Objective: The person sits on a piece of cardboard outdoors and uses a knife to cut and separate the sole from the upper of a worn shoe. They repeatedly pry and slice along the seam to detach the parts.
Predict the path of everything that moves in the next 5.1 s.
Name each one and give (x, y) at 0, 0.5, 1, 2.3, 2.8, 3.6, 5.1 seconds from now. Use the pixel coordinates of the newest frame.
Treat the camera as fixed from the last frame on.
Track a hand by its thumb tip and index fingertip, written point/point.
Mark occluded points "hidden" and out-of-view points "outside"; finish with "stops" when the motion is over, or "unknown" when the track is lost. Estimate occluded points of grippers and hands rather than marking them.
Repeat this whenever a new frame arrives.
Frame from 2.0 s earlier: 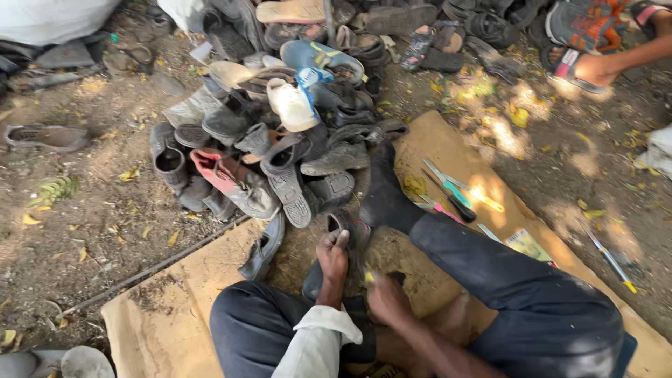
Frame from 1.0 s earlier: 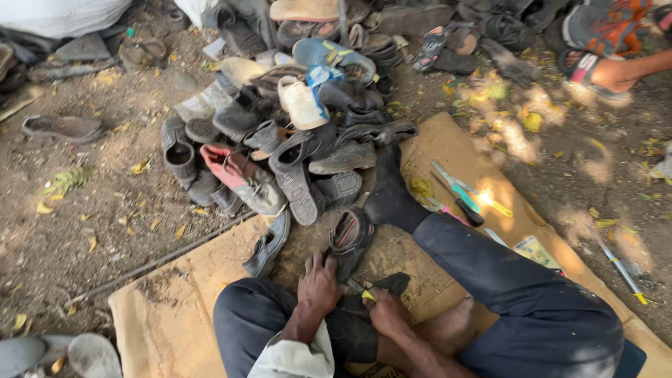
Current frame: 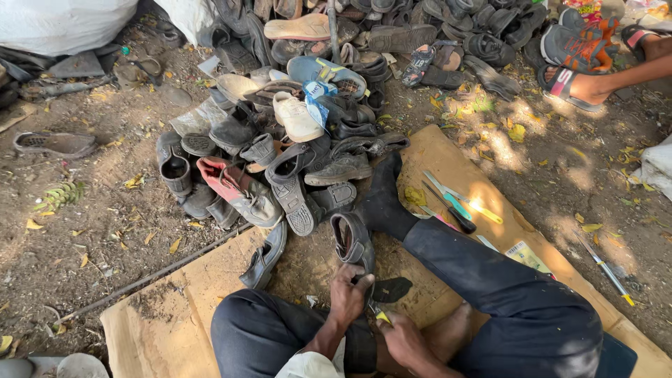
yellow-handled knife: (380, 314) (373, 323) (372, 318) hidden (384, 315) (410, 317) (410, 275)
dark strapped shoe (upper): (353, 246) (354, 252) (358, 257) (341, 292) (332, 319) (315, 323) (359, 275)
grey rubber sole with grid heel: hidden hidden hidden hidden (354, 259) (363, 238) (363, 238)
left hand: (370, 276)/(363, 274) (365, 267)/(365, 268) (356, 264)/(358, 263) (337, 298)/(330, 302) (338, 329)/(334, 324) (305, 337)/(315, 334) (377, 293)/(352, 277)
right hand: (378, 317)/(379, 319) (373, 337)/(375, 335) (366, 331)/(368, 337) (386, 316)/(376, 312) (399, 321)/(382, 307) (431, 338)/(415, 316) (384, 300)/(396, 297)

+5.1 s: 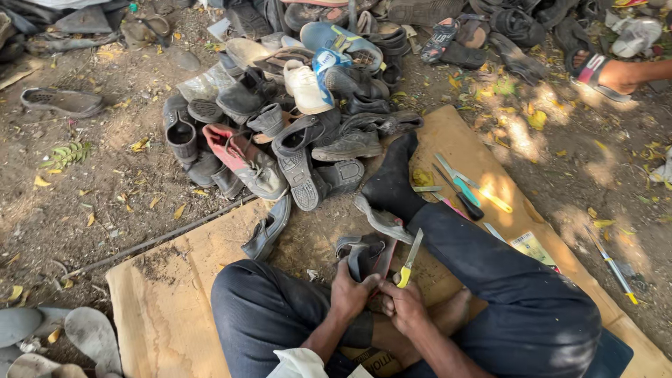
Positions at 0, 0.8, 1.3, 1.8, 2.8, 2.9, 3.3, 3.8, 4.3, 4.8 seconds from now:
yellow-handled knife: (411, 259) (412, 228) (405, 283) (386, 264) (406, 249) (406, 254) (399, 251) (358, 214) (358, 213) (362, 235)
grey rubber sole with grid heel: (384, 220) (384, 220) (356, 288) hidden hidden hidden hidden hidden hidden hidden
blue-grey worn shoe (upper): (268, 228) (268, 228) (268, 228) (268, 228) (344, 248) (349, 236) (360, 220) (358, 215) stops
left hand: (377, 276)/(353, 259) (316, 279)/(310, 270) (346, 271)/(348, 274) (227, 214)/(217, 215) (338, 266)/(332, 256) (342, 252)/(338, 245) (356, 230)/(351, 222) (357, 228)/(355, 225) (358, 226)/(353, 227) (354, 220)/(353, 214)
right hand: (383, 283)/(395, 281) (403, 229)/(389, 239) (399, 296)/(393, 294) (382, 284)/(378, 281) (412, 263)/(401, 264) (412, 263)/(401, 263) (408, 271)/(404, 262) (371, 245)/(369, 220) (371, 250)/(368, 221) (367, 253)/(366, 239)

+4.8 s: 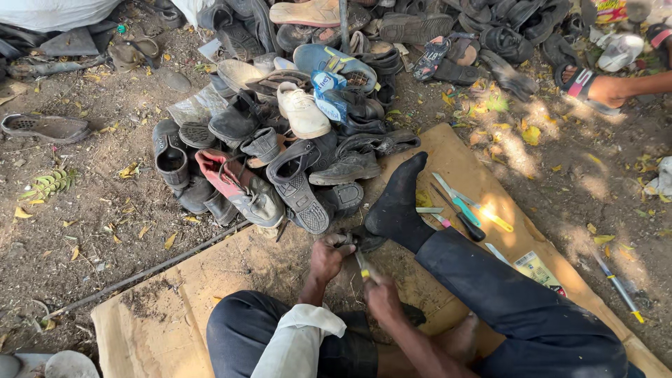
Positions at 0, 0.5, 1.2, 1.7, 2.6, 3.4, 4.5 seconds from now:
yellow-handled knife: (361, 262) (354, 269) (353, 291) (365, 298) (383, 309) (391, 287) (369, 286)
blue-grey worn shoe (upper): (355, 240) (354, 240) (356, 251) (369, 259) (383, 263) (389, 256) (380, 253)
left hand: (353, 247)/(352, 241) (351, 247)/(349, 245) (351, 250)/(347, 249) (363, 282)/(362, 282) (380, 274)/(379, 270) (383, 278)/(382, 278) (390, 250)/(377, 243)
right hand: (367, 282)/(365, 266) (357, 283)/(357, 271) (359, 307)/(357, 290) (365, 306)/(360, 304) (378, 318)/(381, 318) (391, 294)/(388, 288) (364, 296)/(365, 298)

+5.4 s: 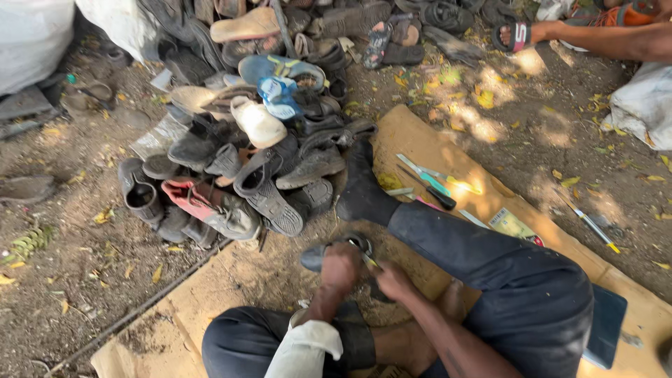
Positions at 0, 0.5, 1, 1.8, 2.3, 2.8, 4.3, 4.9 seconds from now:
yellow-handled knife: (369, 260) (355, 271) (354, 264) (352, 243) (343, 233) (348, 263) (358, 259) (343, 259)
blue-grey worn shoe (upper): (336, 253) (330, 248) (328, 248) (331, 240) (338, 231) (337, 234) (331, 237) (327, 248)
left hand: (359, 258)/(358, 253) (339, 236)/(337, 241) (333, 231)/(336, 241) (342, 252)/(319, 246) (344, 247)/(340, 249) (344, 250)/(344, 253) (333, 255)/(327, 249) (328, 260)/(328, 256)
right hand: (371, 265)/(372, 268) (357, 277)/(361, 276) (357, 274)/(360, 275) (358, 250)/(362, 259) (356, 248)/(358, 256) (352, 276)/(353, 282) (370, 282)/(368, 262) (357, 270)/(348, 257)

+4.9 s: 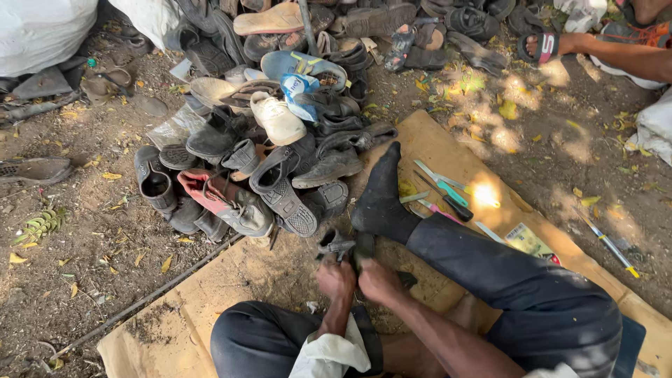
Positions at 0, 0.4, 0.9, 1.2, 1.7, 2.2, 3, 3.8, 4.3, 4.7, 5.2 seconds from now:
yellow-handled knife: (353, 260) (344, 259) (356, 280) (389, 278) (384, 269) (370, 267) (378, 243) (381, 233) (385, 232) (393, 232) (372, 268)
blue-grey worn shoe (upper): (337, 247) (332, 256) (331, 273) (288, 294) (326, 253) (324, 251) hidden hidden hidden hidden hidden
black low-cut shoe: (280, 165) (280, 165) (280, 165) (280, 165) (280, 165) (280, 165) (280, 165) (280, 165) (305, 185) (342, 252) (346, 245)
left hand: (338, 259)/(337, 255) (328, 265)/(328, 266) (325, 291)/(322, 287) (296, 292)/(286, 287) (351, 264)/(332, 261) (326, 259)/(319, 263) (320, 283)/(321, 287) (226, 181)/(219, 168) (293, 226)/(289, 218) (339, 283)/(334, 276) (344, 277)/(342, 268)
right hand: (367, 272)/(359, 257) (361, 275)/(353, 270) (370, 296)/(363, 296) (409, 298)/(400, 281) (397, 289)/(392, 271) (384, 283)/(377, 263) (385, 264)/(385, 244) (389, 256)/(389, 238) (392, 253)/(394, 236) (396, 255)/(397, 238) (388, 285)/(388, 271)

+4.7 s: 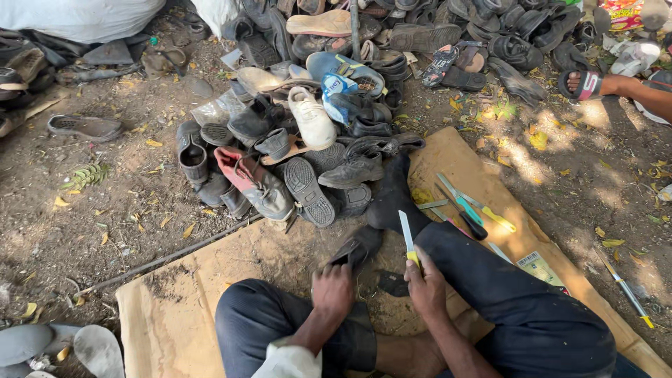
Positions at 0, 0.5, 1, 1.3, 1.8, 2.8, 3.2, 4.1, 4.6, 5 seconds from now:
yellow-handled knife: (408, 239) (383, 270) (369, 265) (375, 273) (365, 271) (383, 300) (392, 320) (380, 304) (398, 303) (380, 257)
black low-cut shoe: (355, 252) (360, 245) (359, 250) (361, 244) (359, 241) (376, 253) (386, 254) (385, 256) (356, 275) (343, 262)
left hand: (348, 280)/(344, 273) (354, 275)/(353, 266) (357, 281)/(357, 272) (356, 269)/(354, 266) (351, 261)/(348, 257) (382, 275)/(381, 270) (390, 274)/(390, 272) (386, 284)/(393, 275) (383, 295)/(383, 293) (376, 253)/(369, 251)
right hand: (408, 263)/(411, 246) (396, 289)/(398, 276) (375, 277)/(377, 273) (386, 294)/(386, 282) (377, 293)/(376, 274) (381, 305)/(381, 304) (390, 331)/(393, 323) (378, 304)/(371, 306) (393, 317)/(389, 308) (384, 263)/(385, 261)

